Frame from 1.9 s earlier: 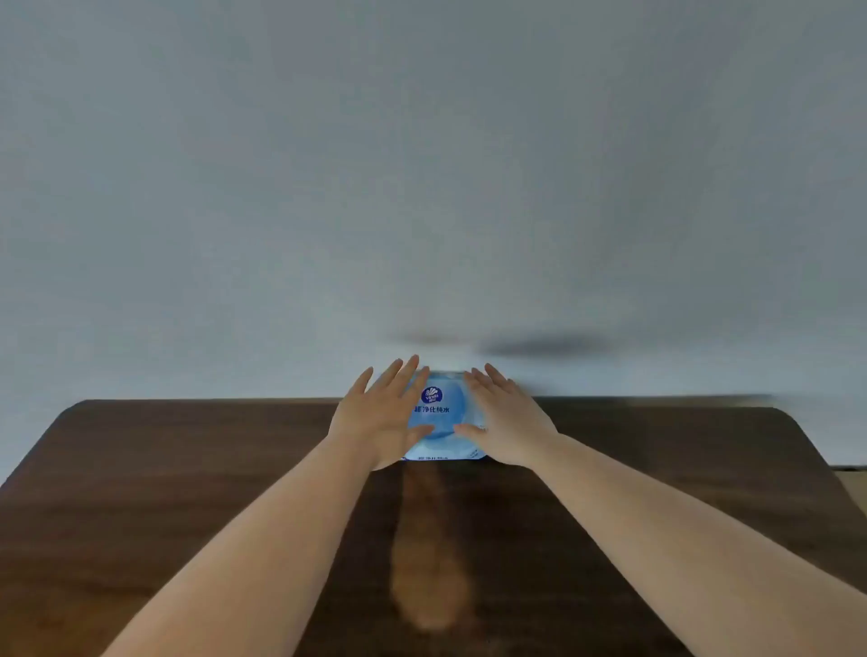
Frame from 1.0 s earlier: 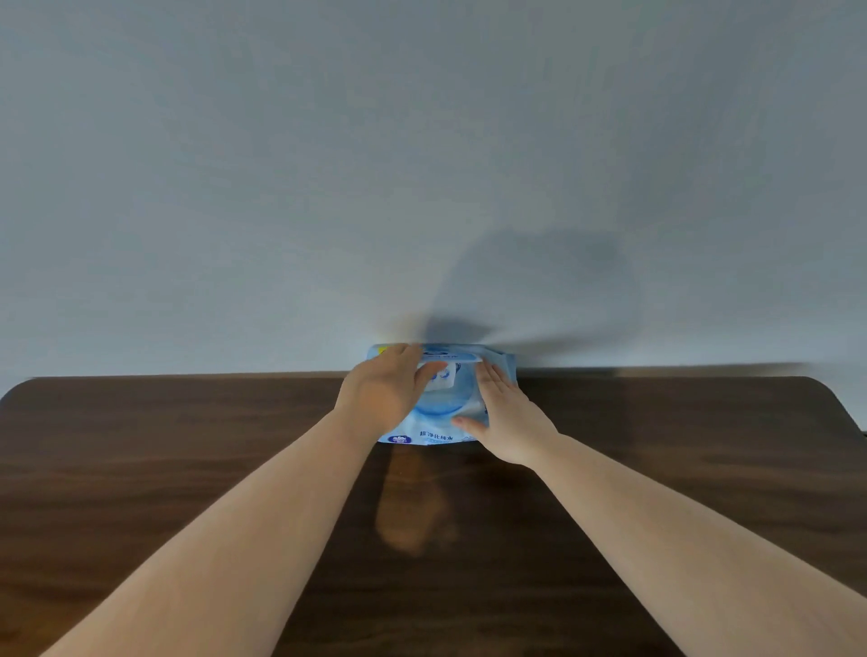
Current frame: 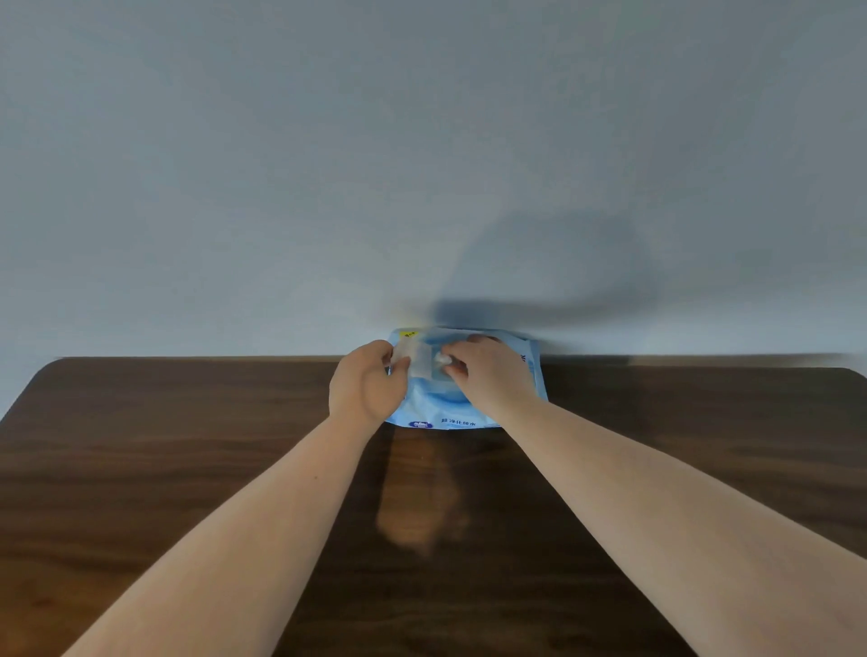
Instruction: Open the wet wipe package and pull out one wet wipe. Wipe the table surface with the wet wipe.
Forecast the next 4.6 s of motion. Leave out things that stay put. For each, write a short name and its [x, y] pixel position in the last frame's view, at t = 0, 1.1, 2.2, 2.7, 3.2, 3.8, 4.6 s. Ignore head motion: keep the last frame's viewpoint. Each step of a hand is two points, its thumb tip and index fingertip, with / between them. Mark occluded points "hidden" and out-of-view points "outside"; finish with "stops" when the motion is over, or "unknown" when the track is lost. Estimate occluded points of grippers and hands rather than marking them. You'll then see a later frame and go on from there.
white wet wipe: [443, 359] [499, 375] [364, 494] [175, 460] [74, 483] [424, 482] outside
left hand: [399, 354]/[385, 374] [481, 389]/[468, 374] [190, 563]/[136, 515] [131, 610]/[47, 562] [124, 610]/[46, 560] [289, 583]/[251, 512] [662, 567]/[593, 464]
right hand: [446, 354]/[445, 348] [523, 354]/[521, 353] [319, 511]/[359, 454] [132, 496]/[164, 434] [30, 525]/[57, 464] [388, 499]/[410, 445] [826, 499]/[859, 475]

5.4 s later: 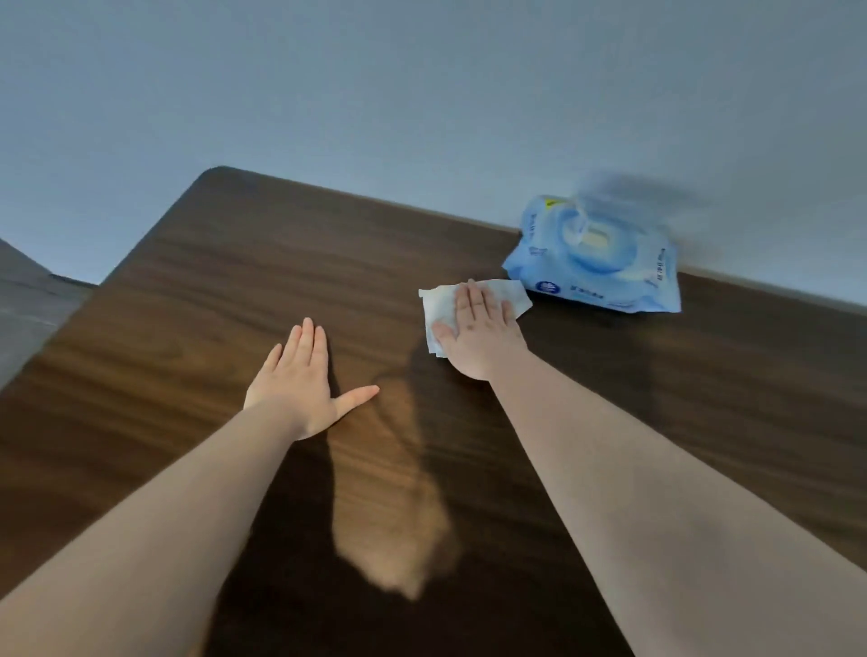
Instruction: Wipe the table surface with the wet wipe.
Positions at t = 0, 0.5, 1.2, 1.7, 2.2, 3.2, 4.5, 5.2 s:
white wet wipe: [471, 313] [244, 261] [433, 304] [792, 392] outside [457, 398] [449, 378] outside
left hand: [377, 384]/[319, 322] [278, 381]/[230, 320] [307, 378]/[275, 323] [665, 427]/[626, 356] [790, 468]/[724, 372] [313, 478]/[245, 394] [282, 478]/[244, 403] [754, 563]/[696, 451]
right hand: [439, 319]/[463, 285] [209, 277]/[230, 240] [401, 314]/[420, 278] [753, 387]/[777, 358] outside [419, 413]/[447, 364] [410, 393]/[439, 346] outside

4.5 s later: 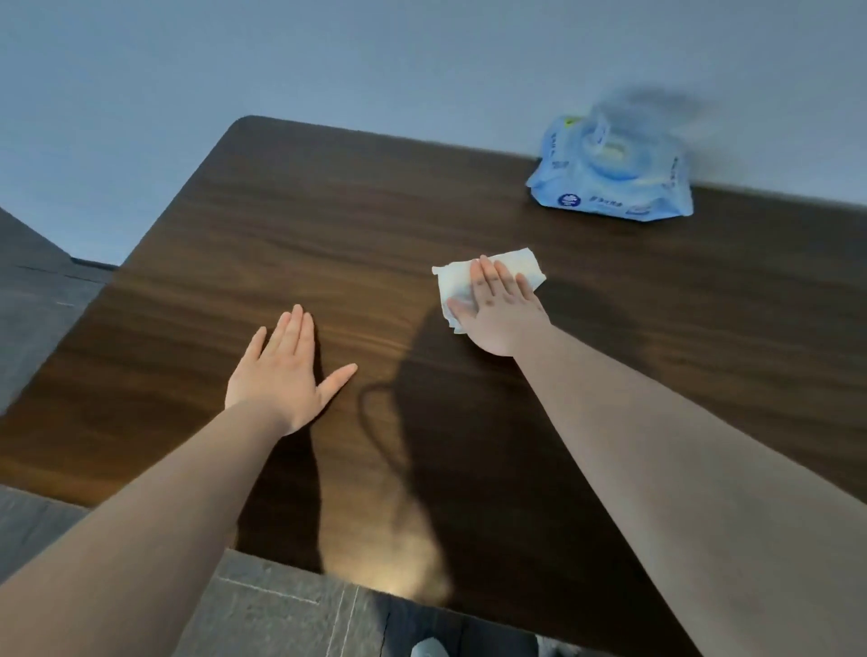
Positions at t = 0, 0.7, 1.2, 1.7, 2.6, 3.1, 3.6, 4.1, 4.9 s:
white wet wipe: [488, 284] outside outside [631, 328] [241, 275] [398, 296] [782, 385] outside [567, 380]
left hand: [353, 363]/[308, 310] [772, 412]/[716, 331] [770, 413]/[711, 330] [484, 399]/[415, 326] [310, 398]/[227, 343] [320, 398]/[252, 345] [639, 428]/[581, 340] [795, 507]/[730, 388] [423, 457]/[348, 375]
right hand: [454, 298]/[475, 259] outside outside [591, 333]/[619, 297] [205, 298]/[222, 255] [365, 314]/[383, 271] [738, 381]/[771, 350] outside [521, 386]/[559, 343]

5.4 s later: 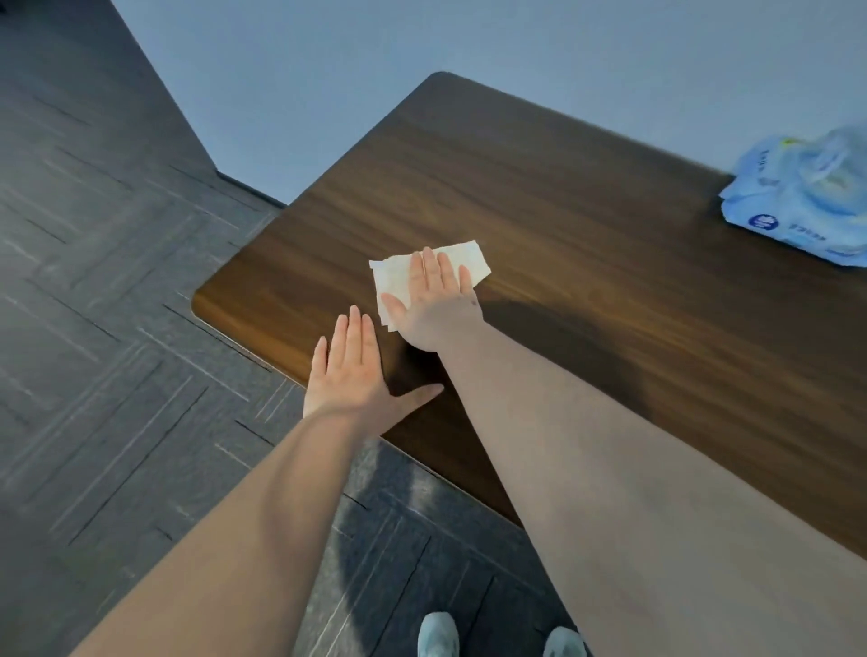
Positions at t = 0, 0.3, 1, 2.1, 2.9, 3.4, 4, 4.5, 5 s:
white wet wipe: [428, 280] [417, 283] outside outside [375, 293] [486, 367] outside outside outside
left hand: [445, 379]/[367, 307] [445, 380]/[369, 308] [791, 495]/[716, 385] [820, 534]/[750, 419] [401, 403]/[329, 315] [454, 438]/[395, 347] [841, 623]/[763, 469] outside/[789, 485] [709, 583]/[652, 429]
right hand: [388, 293]/[418, 253] [380, 298]/[405, 255] outside outside [333, 317]/[363, 272] [446, 382]/[475, 328] outside outside [824, 558]/outside

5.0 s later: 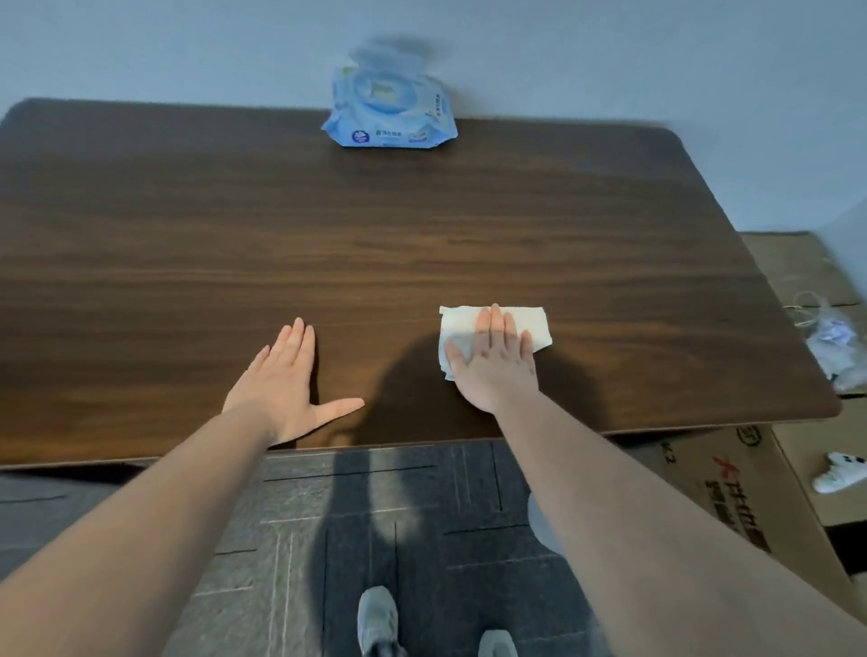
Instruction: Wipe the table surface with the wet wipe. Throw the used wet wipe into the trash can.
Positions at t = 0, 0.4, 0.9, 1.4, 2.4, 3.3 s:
white wet wipe: [493, 336] [215, 361] [280, 366] [577, 358] [807, 398] [669, 508]
left hand: [365, 399]/[311, 321] [215, 427]/[143, 360] [232, 421]/[165, 342] [487, 388]/[456, 309] [784, 394]/[755, 331] [791, 397]/[761, 331]
right hand: [453, 341]/[486, 306] [169, 388]/[201, 333] [241, 398]/[259, 337] [542, 367]/[566, 325] [793, 389]/[820, 374] [654, 507]/[663, 492]

